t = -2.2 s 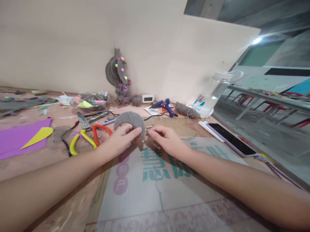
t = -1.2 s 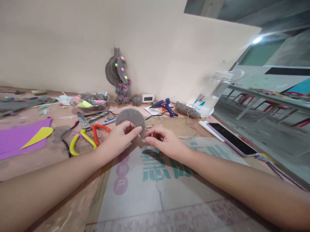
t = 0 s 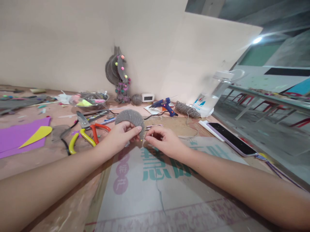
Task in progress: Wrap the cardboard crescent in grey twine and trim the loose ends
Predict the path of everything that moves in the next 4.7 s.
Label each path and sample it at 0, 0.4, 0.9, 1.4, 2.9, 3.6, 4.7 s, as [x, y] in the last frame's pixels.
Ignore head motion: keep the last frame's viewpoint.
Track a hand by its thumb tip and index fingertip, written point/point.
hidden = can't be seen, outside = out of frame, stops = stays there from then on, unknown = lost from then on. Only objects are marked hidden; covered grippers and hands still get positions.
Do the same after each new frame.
grey twine-wrapped crescent: [131, 116] [131, 116] [139, 121] [135, 114] [131, 112] stops
blue hot glue gun: [164, 104] [164, 104] [164, 104] [164, 104] [179, 107] [175, 134] [173, 135]
left hand: [143, 127]/[139, 134] [143, 126]/[137, 134] [145, 134]/[147, 133] [141, 125]/[138, 134] [140, 123]/[137, 130] stops
right hand: [147, 138]/[147, 141] [150, 132]/[145, 131] [148, 136]/[148, 135] [154, 126]/[152, 126] [170, 114]/[166, 113] [166, 140]/[169, 144] [164, 142]/[167, 140]

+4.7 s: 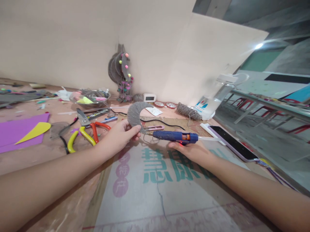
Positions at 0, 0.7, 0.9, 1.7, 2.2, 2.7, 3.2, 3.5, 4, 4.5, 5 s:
grey twine-wrapped crescent: [134, 113] [134, 113] [134, 113] [133, 112] [133, 112] [134, 115] [136, 118] [138, 118] [141, 118] stops
blue hot glue gun: [177, 137] [177, 138] [177, 138] [190, 114] [168, 104] stops
left hand: [143, 126]/[139, 130] [144, 127]/[139, 130] [143, 126]/[139, 130] [143, 125]/[139, 129] [144, 124]/[139, 129] [144, 126]/[140, 122] [146, 128]/[144, 128] [146, 140]/[146, 132] [150, 143]/[146, 133] stops
right hand: [166, 144]/[169, 142] [167, 144]/[170, 141] [166, 144]/[169, 140] [181, 118]/[178, 128] [165, 108]/[167, 107] unknown

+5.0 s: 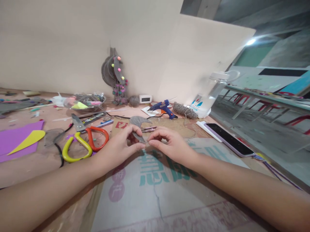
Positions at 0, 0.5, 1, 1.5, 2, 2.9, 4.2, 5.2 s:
grey twine-wrapped crescent: [136, 121] [137, 122] [137, 121] [136, 120] [137, 120] [136, 122] [140, 124] [164, 121]
left hand: [143, 145]/[140, 137] [146, 148]/[142, 138] [144, 146]/[140, 137] [147, 144]/[139, 136] [147, 144]/[140, 136] [142, 146]/[141, 138] [138, 133]/[139, 145] [133, 129]/[142, 130]
right hand: [150, 141]/[148, 142] [150, 140]/[149, 142] [151, 140]/[149, 143] [151, 141]/[150, 143] [151, 141]/[150, 144] [151, 142]/[149, 144] [150, 137]/[146, 139] [154, 132]/[155, 141]

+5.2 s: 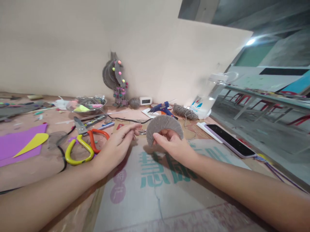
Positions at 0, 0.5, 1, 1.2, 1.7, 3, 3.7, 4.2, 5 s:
grey twine-wrapped crescent: [164, 122] [128, 126] [124, 120] [124, 119] [122, 120] [120, 121] stops
blue hot glue gun: [163, 108] [163, 108] [163, 108] [163, 108] [163, 108] [169, 101] [173, 136] [171, 141] [171, 140]
left hand: [133, 131]/[142, 132] [146, 142]/[140, 146] [137, 128]/[132, 142] [137, 128]/[132, 138] [136, 126]/[130, 140] [133, 128]/[128, 140] [132, 127]/[131, 139] stops
right hand: [154, 134]/[155, 143] [147, 139]/[143, 136] [145, 149]/[143, 137] [147, 146]/[146, 150] [149, 150]/[148, 149] [164, 108]/[166, 108] [165, 142]/[162, 145] [163, 146]/[164, 150] [162, 147]/[160, 147]

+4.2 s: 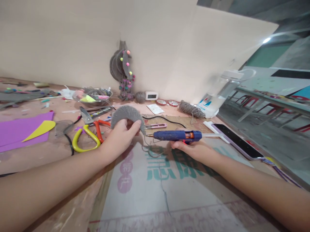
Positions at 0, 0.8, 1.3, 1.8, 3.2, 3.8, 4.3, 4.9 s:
grey twine-wrapped crescent: [127, 113] [127, 113] [127, 113] [127, 113] [125, 118] [126, 119] [128, 125] [128, 125]
blue hot glue gun: [179, 137] [179, 136] [178, 136] [179, 134] [169, 104] stops
left hand: [141, 120]/[138, 131] [141, 121]/[138, 133] [141, 121]/[138, 133] [140, 120]/[138, 131] [140, 122]/[139, 137] [143, 122]/[142, 131] [146, 127]/[143, 124] [147, 127]/[143, 124]
right hand: [171, 142]/[171, 146] [169, 142]/[167, 143] [169, 142]/[167, 143] [171, 138]/[175, 145] [161, 141]/[161, 134] [150, 146]/[154, 144] [156, 137]/[155, 137] [161, 130]/[160, 130]

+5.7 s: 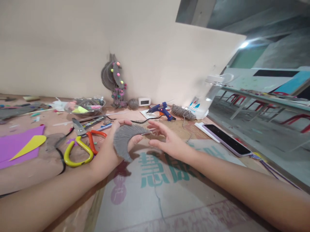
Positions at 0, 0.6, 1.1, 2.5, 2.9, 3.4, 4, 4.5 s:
grey twine-wrapped crescent: [124, 137] [146, 137] [140, 161] [129, 159] [131, 167] [133, 171] [126, 171] [125, 181]
left hand: [140, 134]/[129, 124] [135, 142]/[146, 130] [145, 137]/[145, 136] [142, 133]/[140, 138] [146, 141]/[150, 132] [149, 145]/[153, 140] [144, 141]/[147, 139] [147, 150]/[152, 148]
right hand: [150, 140]/[149, 122] [151, 138]/[148, 145] [142, 152]/[150, 160] [155, 134]/[152, 125] [153, 138]/[150, 137] [150, 140]/[149, 141] [155, 145]/[152, 146] [155, 144]/[153, 145]

